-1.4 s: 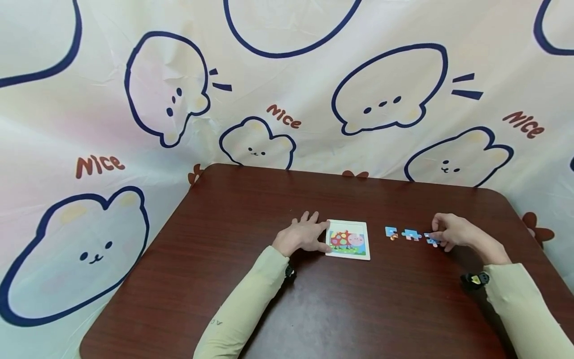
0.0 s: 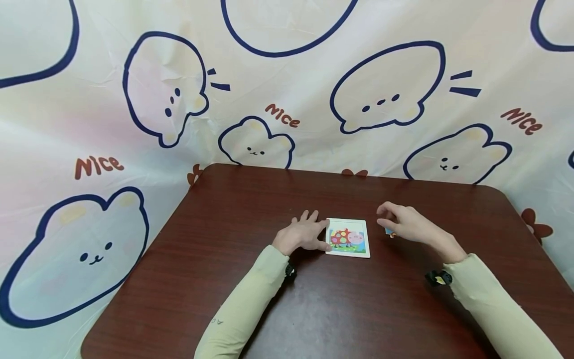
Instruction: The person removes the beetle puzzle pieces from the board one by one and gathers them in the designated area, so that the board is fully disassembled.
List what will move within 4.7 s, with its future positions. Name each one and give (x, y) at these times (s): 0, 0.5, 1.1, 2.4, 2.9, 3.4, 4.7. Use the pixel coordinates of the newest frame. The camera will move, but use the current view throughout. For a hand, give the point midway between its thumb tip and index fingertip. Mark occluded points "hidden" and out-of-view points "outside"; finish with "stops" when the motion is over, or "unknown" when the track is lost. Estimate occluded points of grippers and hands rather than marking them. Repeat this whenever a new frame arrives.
right hand: (373, 219) (360, 223) (343, 229) (331, 238) stops

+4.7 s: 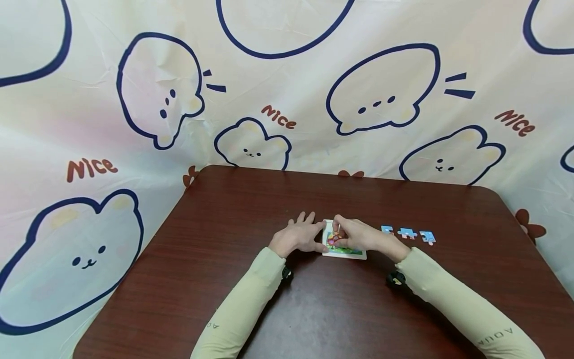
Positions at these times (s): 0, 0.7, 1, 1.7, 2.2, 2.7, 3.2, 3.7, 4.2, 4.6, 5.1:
red and yellow edge puzzle piece: (334, 235) (333, 237) (333, 234) (345, 227) (363, 228) (380, 231) (386, 242) (391, 247) stops
right hand: (329, 239) (327, 242) (329, 241) (339, 229) (358, 229) (376, 231) (382, 241) (387, 244) (387, 245) (387, 244) (364, 231)

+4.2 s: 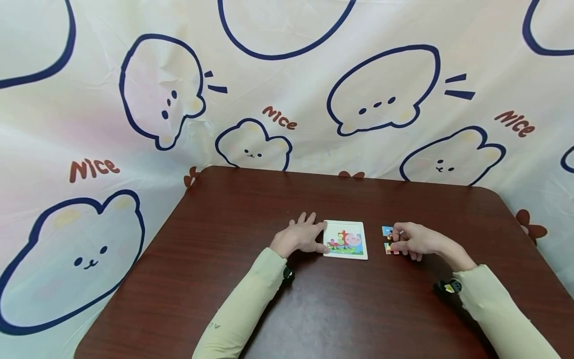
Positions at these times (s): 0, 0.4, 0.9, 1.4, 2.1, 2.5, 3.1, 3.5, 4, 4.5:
right hand: (388, 245) (388, 244) (365, 231) (348, 233) (341, 238) stops

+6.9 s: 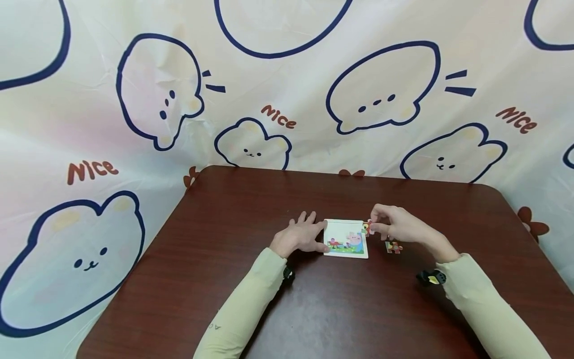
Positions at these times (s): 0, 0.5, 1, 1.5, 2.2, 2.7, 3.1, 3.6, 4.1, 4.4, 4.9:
red and yellow center puzzle piece: (368, 228) (382, 228) (398, 234) (410, 242) (414, 248) (415, 249) (414, 249) (414, 249) (414, 249) hidden hidden
right hand: (365, 228) (379, 227) (396, 230) (405, 235) (409, 244) (410, 244) (399, 233) (368, 225) (358, 228) (354, 235) (353, 240)

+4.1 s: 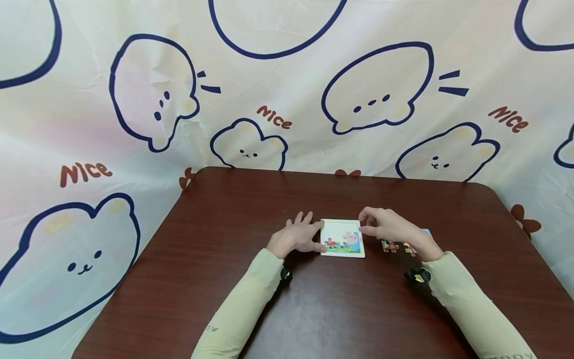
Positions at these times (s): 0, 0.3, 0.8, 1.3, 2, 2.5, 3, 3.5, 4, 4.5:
right hand: (355, 228) (351, 235) (350, 240) (349, 240) (349, 239) (350, 239) (349, 239) (347, 242) stops

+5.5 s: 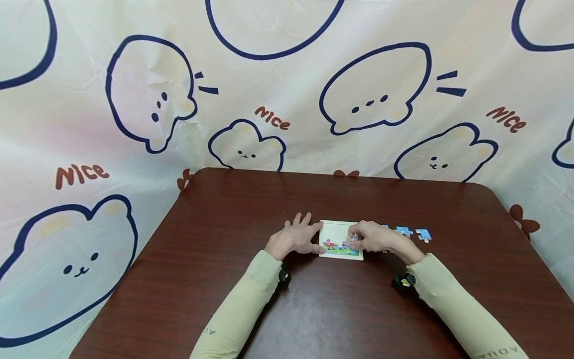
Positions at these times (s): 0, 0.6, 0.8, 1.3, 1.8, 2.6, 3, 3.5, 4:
pink puzzle piece: (351, 240) (361, 234) (369, 232) (386, 229) (402, 230) (420, 241) (424, 245) (425, 249) (430, 250)
right hand: (345, 246) (356, 238) (366, 236) (383, 233) (399, 230) (413, 239) (417, 243) (423, 246) (428, 250)

